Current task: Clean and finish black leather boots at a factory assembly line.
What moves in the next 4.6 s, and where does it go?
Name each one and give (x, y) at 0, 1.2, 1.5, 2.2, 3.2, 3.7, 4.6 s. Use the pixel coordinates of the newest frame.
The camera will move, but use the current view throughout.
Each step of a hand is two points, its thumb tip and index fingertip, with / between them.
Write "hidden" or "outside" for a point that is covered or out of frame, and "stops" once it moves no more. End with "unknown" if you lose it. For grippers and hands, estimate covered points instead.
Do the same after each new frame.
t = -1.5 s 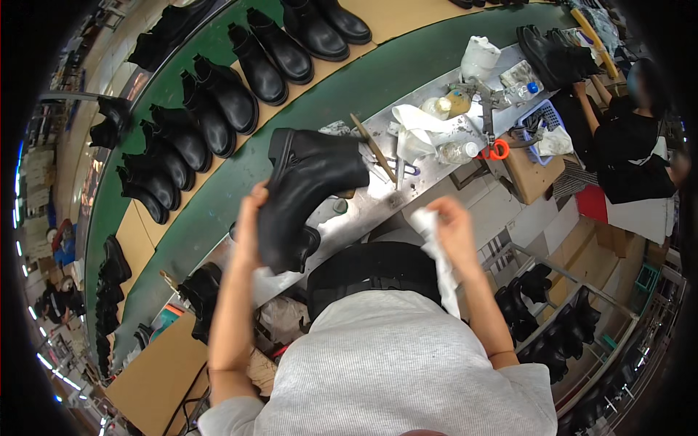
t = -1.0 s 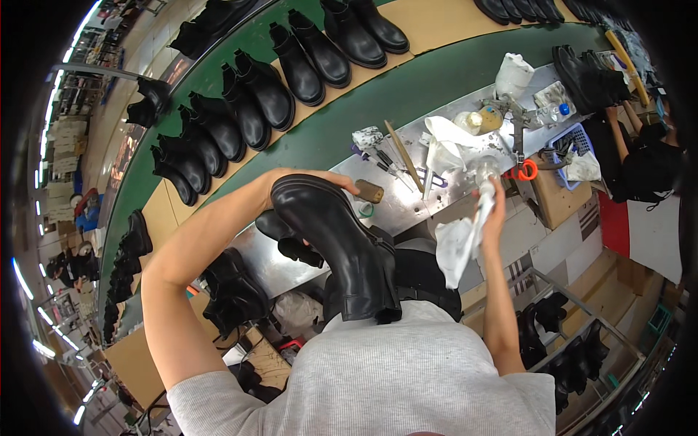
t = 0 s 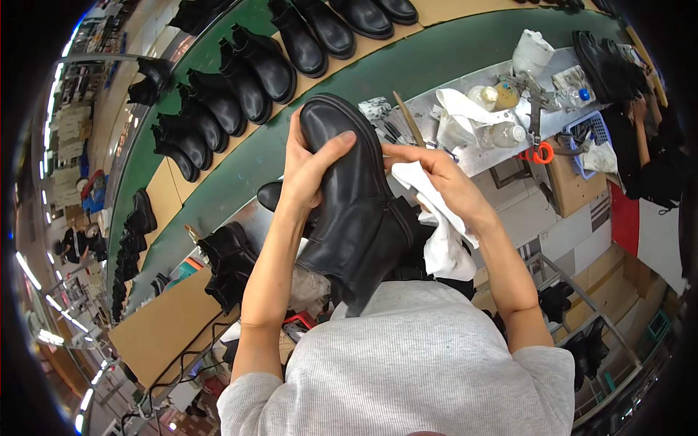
black leather ankle boot: (352, 207) (369, 218) (369, 219) (374, 219) (377, 217) (379, 217) (373, 219)
white wiping cloth: (441, 227) (439, 191) (439, 190) (435, 194) (440, 201) (436, 199) (489, 203)
left hand: (354, 139)/(327, 109) (376, 163)/(346, 129) (377, 165)/(347, 130) (385, 166)/(355, 132) (385, 164)/(358, 130) (388, 164)/(363, 130) (373, 155)/(364, 127)
right hand: (402, 169)/(380, 152) (392, 148)/(388, 137) (394, 148)/(387, 139) (403, 147)/(390, 141) (415, 160)/(392, 139) (411, 151)/(396, 141) (523, 161)/(523, 148)

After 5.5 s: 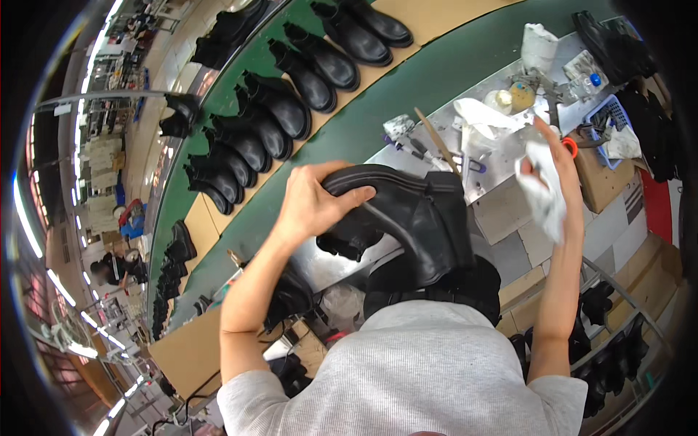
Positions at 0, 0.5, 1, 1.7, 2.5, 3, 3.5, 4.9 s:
black leather ankle boot: (412, 218) (409, 243) stops
white wiping cloth: (543, 191) (435, 283) (436, 283) (438, 278) (438, 281) (439, 279) (439, 277) (443, 274)
left hand: (368, 196)/(359, 180) (399, 257)/(393, 238) (403, 259)/(396, 239) (403, 256)/(397, 238) stops
right hand: (534, 150)/(534, 121) (403, 254)/(392, 235) (403, 251)/(395, 232) (405, 246)/(396, 232) (404, 245)/(395, 235) (408, 245)/(397, 235) (408, 243)/(396, 233) (413, 241)/(397, 231)

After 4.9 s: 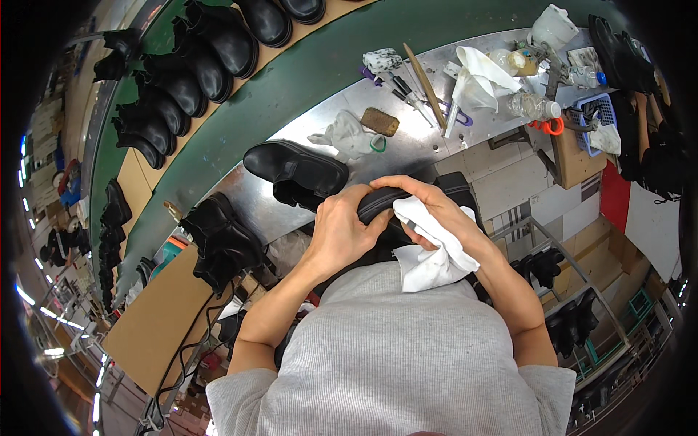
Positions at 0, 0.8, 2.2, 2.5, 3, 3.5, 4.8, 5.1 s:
black leather ankle boot: (390, 199) (390, 199) (390, 197) (391, 198) (392, 196) (396, 197) (446, 198) (449, 194)
white wiping cloth: (434, 249) (433, 248) (432, 248) (435, 249) (435, 246) (441, 245) (513, 152) (523, 158)
left hand: (381, 215)/(374, 199) (383, 216)/(374, 198) (381, 214)/(375, 196) (383, 213)/(377, 195) (385, 213)/(377, 196) (388, 214)/(380, 196) (400, 216)/(394, 182) (407, 219)/(403, 180)
right hand: (400, 207)/(379, 193) (396, 202)/(375, 189) (396, 203)/(376, 189) (400, 204)/(379, 194) (399, 198)/(379, 185) (408, 203)/(384, 186) (530, 131)/(534, 113) (533, 131)/(536, 110)

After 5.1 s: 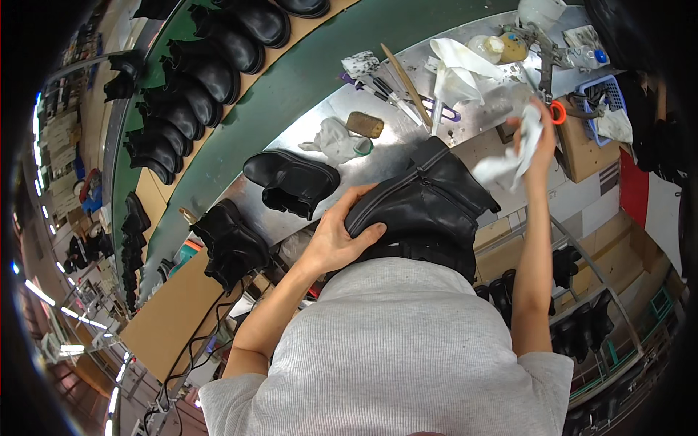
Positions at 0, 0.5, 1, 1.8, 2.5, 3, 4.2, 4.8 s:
black leather ankle boot: (425, 202) (420, 183) (418, 181) (420, 180) (419, 180) stops
white wiping cloth: (515, 155) (426, 241) (414, 235) (411, 238) (409, 237) (411, 234) stops
clear plastic bottle with white neck: (517, 100) (482, 87) stops
left hand: (382, 228)/(380, 190) (378, 218)/(383, 182) (368, 225)/(379, 195) (372, 220)/(377, 192) (371, 220)/(377, 193) stops
right hand: (524, 125)/(527, 102) (385, 210)/(389, 192) (379, 212)/(377, 188) (373, 210)/(375, 186) (374, 208)/(374, 187) stops

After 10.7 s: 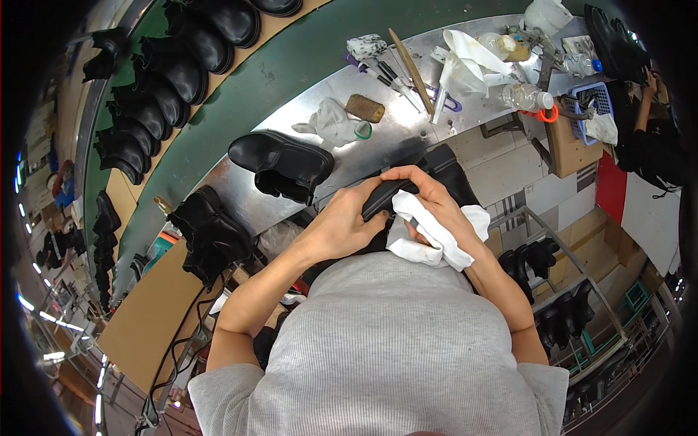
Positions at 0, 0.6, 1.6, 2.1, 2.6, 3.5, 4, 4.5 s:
black leather ankle boot: (435, 178) (436, 177) (426, 197) (432, 203) (437, 209) (432, 181) (434, 175) (436, 172)
white wiping cloth: (433, 234) (433, 234) (521, 214) (527, 140) (517, 151) (427, 228) stops
left hand: (383, 217)/(387, 192) (385, 215)/(387, 191) (379, 214)/(383, 177) (388, 210)/(388, 180) (393, 210)/(400, 180) (388, 213)/(397, 173) stops
right hand: (398, 200)/(388, 183) (399, 197)/(388, 183) (524, 175)/(512, 160) (537, 111)/(537, 94) (541, 102)/(537, 87) (394, 193)/(398, 195) (400, 191)/(406, 194) (410, 188)/(414, 191)

